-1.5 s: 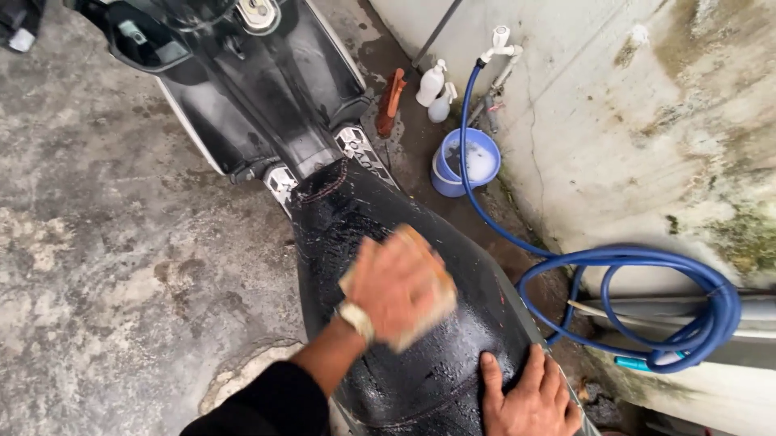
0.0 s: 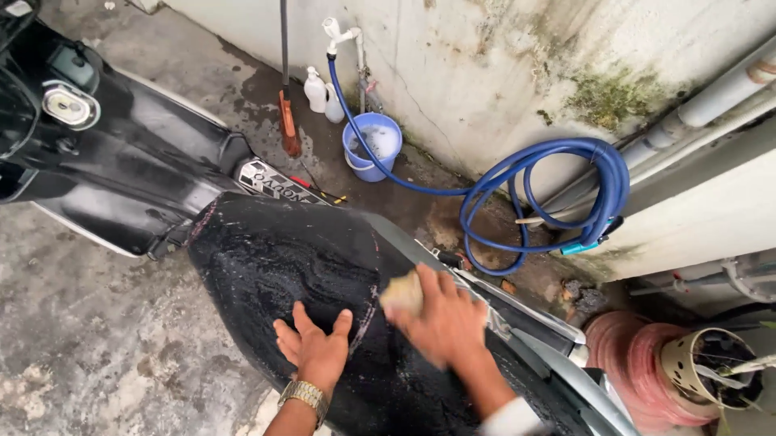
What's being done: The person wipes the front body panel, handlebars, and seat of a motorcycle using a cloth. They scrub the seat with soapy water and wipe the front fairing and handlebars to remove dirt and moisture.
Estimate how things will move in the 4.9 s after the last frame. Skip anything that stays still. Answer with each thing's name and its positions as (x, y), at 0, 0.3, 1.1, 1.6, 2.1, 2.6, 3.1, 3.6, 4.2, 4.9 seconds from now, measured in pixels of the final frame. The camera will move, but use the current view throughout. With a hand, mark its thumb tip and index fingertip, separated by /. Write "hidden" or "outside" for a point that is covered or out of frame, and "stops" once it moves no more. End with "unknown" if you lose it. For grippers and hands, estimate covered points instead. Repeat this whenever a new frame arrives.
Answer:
yellow-beige sponge cloth: (415, 303) (437, 300) (458, 363) outside outside outside (510, 381) (434, 292) (395, 260) (507, 381)
left hand: (350, 312)/(299, 302) (366, 295)/(297, 304) (389, 312)/(293, 303) (407, 337)/(320, 299) (418, 350)/(329, 297) (412, 343)/(324, 294) (406, 333)/(313, 290) (402, 326)/(301, 298) (391, 312)/(289, 292) (406, 329)/(312, 290)
right hand: (388, 311)/(421, 273) (415, 287)/(440, 279) (444, 388)/(474, 341) outside (503, 427)/(545, 420) (496, 420)/(530, 417) (458, 376)/(486, 378) (413, 273)/(436, 286) (358, 243)/(385, 230) (438, 381)/(468, 356)

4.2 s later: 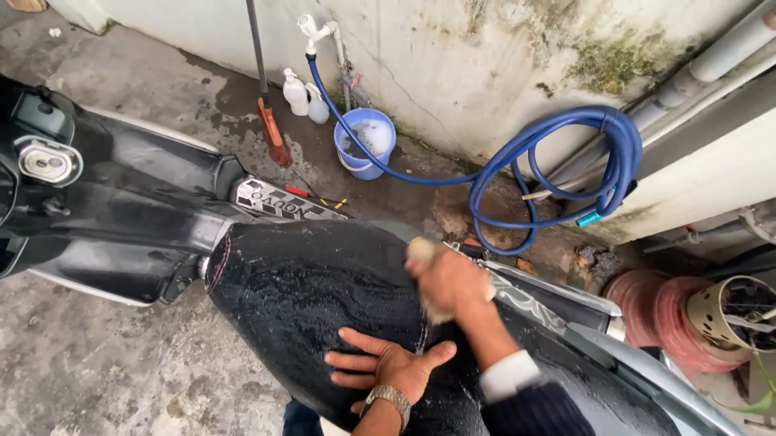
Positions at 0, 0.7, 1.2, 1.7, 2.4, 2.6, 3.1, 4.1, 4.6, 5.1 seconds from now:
yellow-beige sponge cloth: (436, 275) (572, 383) outside (580, 425) outside (694, 387) outside (616, 430) (486, 355) (473, 362)
left hand: (438, 328)/(325, 323) (458, 344)/(348, 317) (462, 354)/(359, 313) unknown
right hand: (396, 265)/(418, 243) (502, 394)/(524, 360) outside/(578, 424) outside/(585, 423) (629, 430)/(669, 414) (629, 376)/(667, 365) outside (564, 395)/(609, 395) (523, 365)/(552, 348) (539, 370)/(570, 358)

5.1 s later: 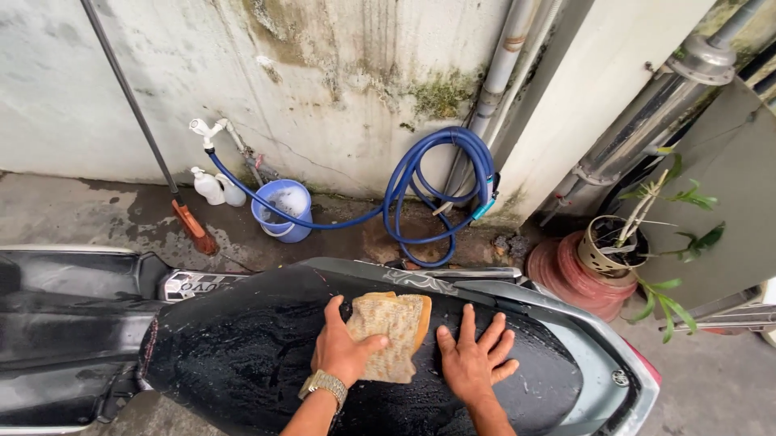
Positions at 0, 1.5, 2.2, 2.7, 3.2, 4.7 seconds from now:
yellow-beige sponge cloth: (388, 334) (243, 291) (216, 301) (291, 289) (259, 283) (285, 392)
left hand: (386, 336)/(338, 295) (246, 286)/(252, 278) (228, 293)/(234, 278) (307, 297)/(309, 272) (277, 271)/(273, 268) (319, 379)/(273, 383)
right hand: (443, 323)/(467, 307) (447, 324)/(470, 304) (441, 328)/(462, 302) (456, 326)/(483, 300) (432, 312)/(469, 299) (433, 322)/(471, 299)

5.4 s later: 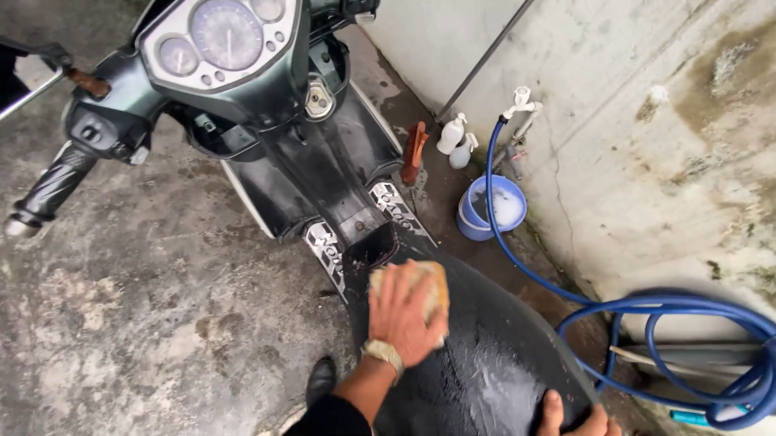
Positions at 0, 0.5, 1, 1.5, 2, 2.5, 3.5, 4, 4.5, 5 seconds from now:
yellow-beige sponge cloth: (415, 298) (432, 259) (432, 244) (462, 268) (481, 294) (482, 281) outside outside outside outside
left hand: (442, 310)/(432, 274) (450, 275)/(447, 251) (460, 247)/(451, 241) (485, 279)/(473, 265) (499, 312)/(503, 285) (513, 309)/(504, 283) (507, 411)/(526, 375) unknown

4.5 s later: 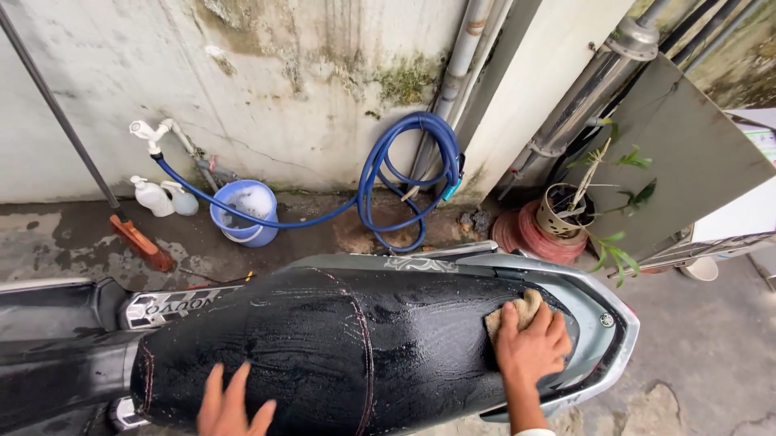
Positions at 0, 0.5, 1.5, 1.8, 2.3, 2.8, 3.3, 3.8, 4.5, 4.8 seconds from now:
yellow-beige sponge cloth: (514, 317) (498, 309) (501, 343) (502, 345) (507, 307) (454, 306) (538, 332) (507, 336) (481, 355) (459, 378)
left hand: (284, 390)/(255, 350) (352, 368)/(320, 302) (343, 376)/(319, 303) (343, 377)/(316, 304) (341, 379)/(317, 303) (340, 378)/(315, 304) (343, 376)/(316, 303) (342, 379)/(317, 305) (380, 371)/(350, 286) (384, 380)/(363, 291)
right hand: (502, 307)/(526, 298) (489, 309)/(510, 296) (485, 343)/(515, 331) (493, 344)/(524, 333) (497, 302)/(517, 290) (441, 303)/(454, 277) (532, 330)/(560, 329) (490, 329)/(519, 319) (464, 345)/(494, 344) (465, 383)/(494, 399)

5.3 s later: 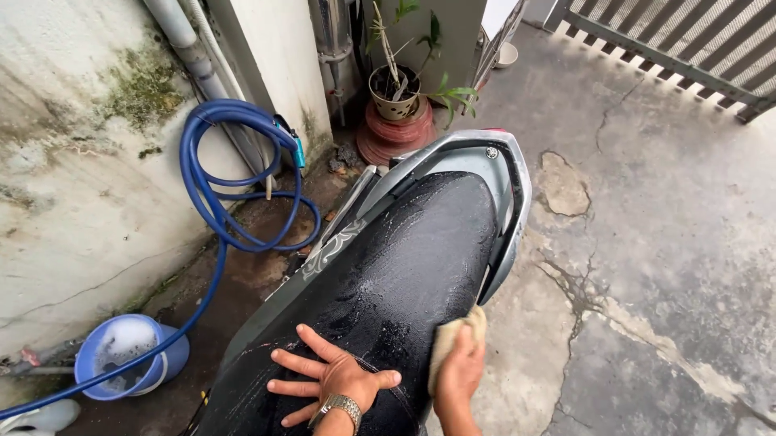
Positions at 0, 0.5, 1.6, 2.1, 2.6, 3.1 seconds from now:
yellow-beige sponge cloth: (456, 344) (431, 390) (331, 285) (304, 325) (292, 390) (237, 390)
left hand: (401, 377)/(306, 328) (403, 375)/(298, 327) (398, 379)/(303, 333) (313, 391)/(279, 359) (274, 397)/(262, 425) (256, 350)/(233, 360)
right hand: (472, 326)/(486, 326) (459, 379)/(455, 385) (314, 297)/(318, 271) (291, 347)/(292, 315) (307, 332)/(323, 281) (352, 375)/(325, 282)

